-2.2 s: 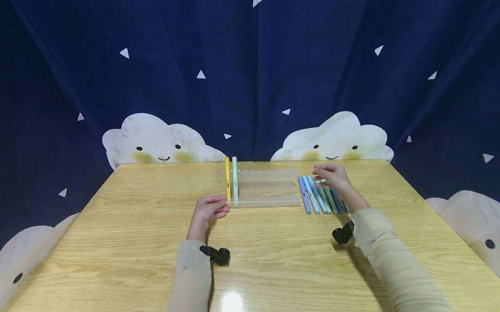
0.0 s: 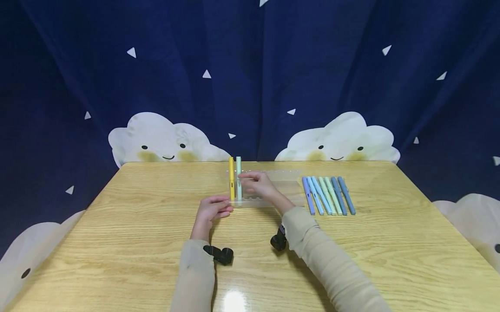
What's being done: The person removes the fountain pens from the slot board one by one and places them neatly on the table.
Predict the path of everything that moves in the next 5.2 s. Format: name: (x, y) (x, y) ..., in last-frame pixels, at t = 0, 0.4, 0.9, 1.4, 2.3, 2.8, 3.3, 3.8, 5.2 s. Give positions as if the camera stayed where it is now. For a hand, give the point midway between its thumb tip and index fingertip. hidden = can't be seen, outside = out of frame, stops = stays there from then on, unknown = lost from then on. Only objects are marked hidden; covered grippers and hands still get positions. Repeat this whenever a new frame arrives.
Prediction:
mint green fountain pen: (239, 179) (239, 179) (239, 178) (240, 179) (244, 176) (255, 169) (264, 169) (280, 168) (336, 179)
right hand: (242, 179) (239, 180) (238, 180) (239, 179) (244, 177) (254, 170) (263, 168) (280, 166) (336, 175)

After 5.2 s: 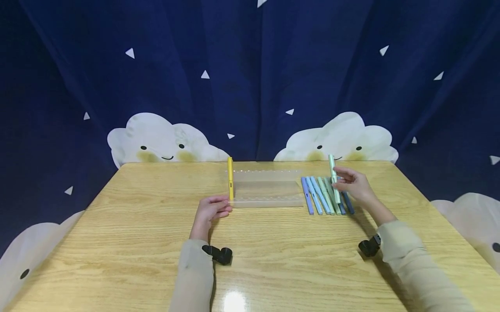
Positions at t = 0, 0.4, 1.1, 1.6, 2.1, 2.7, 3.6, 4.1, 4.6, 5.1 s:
mint green fountain pen: (334, 179) (350, 181) (354, 190) (351, 194) stops
right hand: (335, 175) (351, 178) (353, 186) (351, 191) (351, 191) (345, 181) (321, 177) (307, 177) (290, 180) (275, 181)

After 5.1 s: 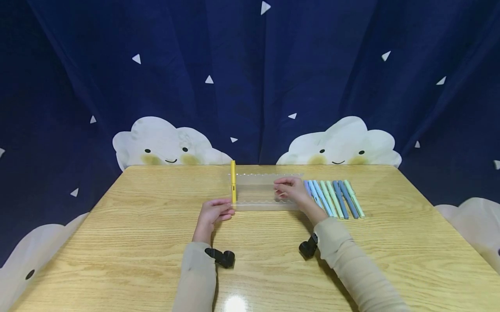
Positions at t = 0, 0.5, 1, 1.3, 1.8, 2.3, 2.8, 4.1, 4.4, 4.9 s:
yellow fountain pen: (234, 182) (234, 182) (234, 182) (234, 182) (234, 182) (234, 182) (234, 182) (239, 176) (243, 175) (259, 175)
right hand: (277, 184) (263, 189) (251, 192) (246, 193) (242, 193) (237, 194) (236, 195) (240, 187) (245, 186) (259, 183)

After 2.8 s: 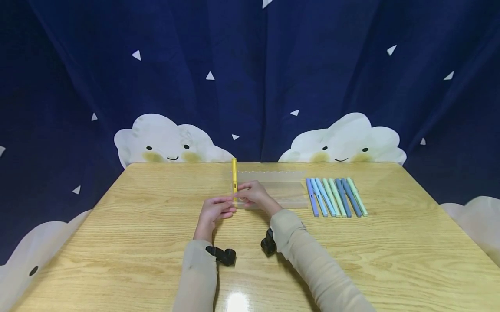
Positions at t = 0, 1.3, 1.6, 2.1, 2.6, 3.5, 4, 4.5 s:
yellow fountain pen: (235, 180) (241, 174) (245, 173) (260, 173) (273, 174) (302, 179) (318, 180) (336, 183)
right hand: (237, 193) (242, 185) (246, 184) (260, 181) (273, 180) (304, 177) (320, 178) (337, 181)

